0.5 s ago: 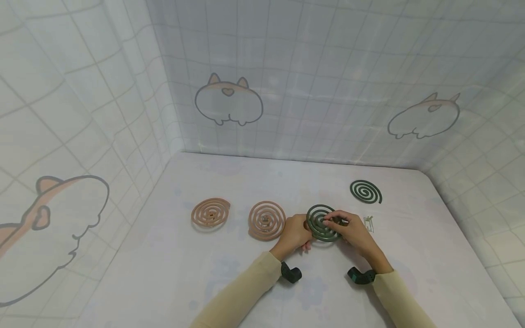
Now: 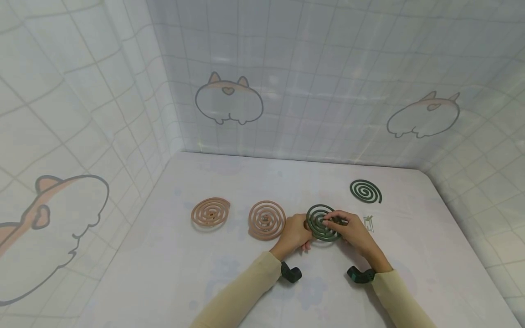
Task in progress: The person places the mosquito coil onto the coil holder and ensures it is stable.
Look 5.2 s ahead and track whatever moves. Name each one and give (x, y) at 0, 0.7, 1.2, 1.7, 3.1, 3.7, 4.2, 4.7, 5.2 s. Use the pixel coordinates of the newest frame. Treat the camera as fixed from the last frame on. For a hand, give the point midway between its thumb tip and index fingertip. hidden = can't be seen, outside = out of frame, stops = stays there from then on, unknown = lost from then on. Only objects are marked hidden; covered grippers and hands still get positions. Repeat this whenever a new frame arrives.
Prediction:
left hand: (306, 235) (307, 232) (307, 233) (308, 231) (309, 222) (308, 219) (308, 214) (324, 215) (346, 224)
right hand: (318, 223) (318, 222) (319, 223) (319, 223) (324, 218) (327, 219) (335, 215) (346, 208) (360, 203)

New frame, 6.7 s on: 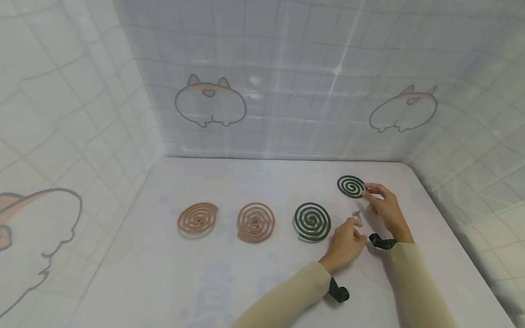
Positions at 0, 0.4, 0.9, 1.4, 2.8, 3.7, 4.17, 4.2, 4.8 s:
left hand: (359, 233) (354, 228) (350, 220) stops

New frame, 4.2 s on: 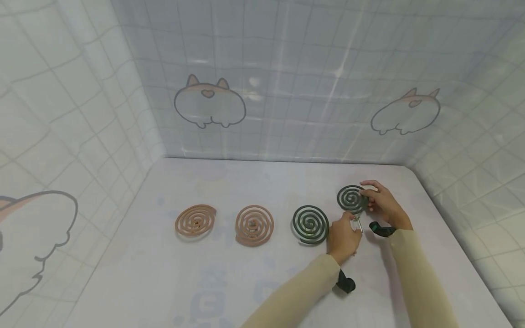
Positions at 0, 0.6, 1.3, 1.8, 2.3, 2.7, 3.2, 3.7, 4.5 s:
green mosquito coil: (353, 199) (355, 200) (359, 197) (362, 195) (359, 201) (360, 208) (362, 214) stops
left hand: (351, 223) (352, 223) (353, 226) (355, 228) (357, 231) stops
right hand: (355, 190) (355, 190) (361, 192) (367, 193) (366, 199) (364, 209) (361, 216) (360, 220) (361, 223)

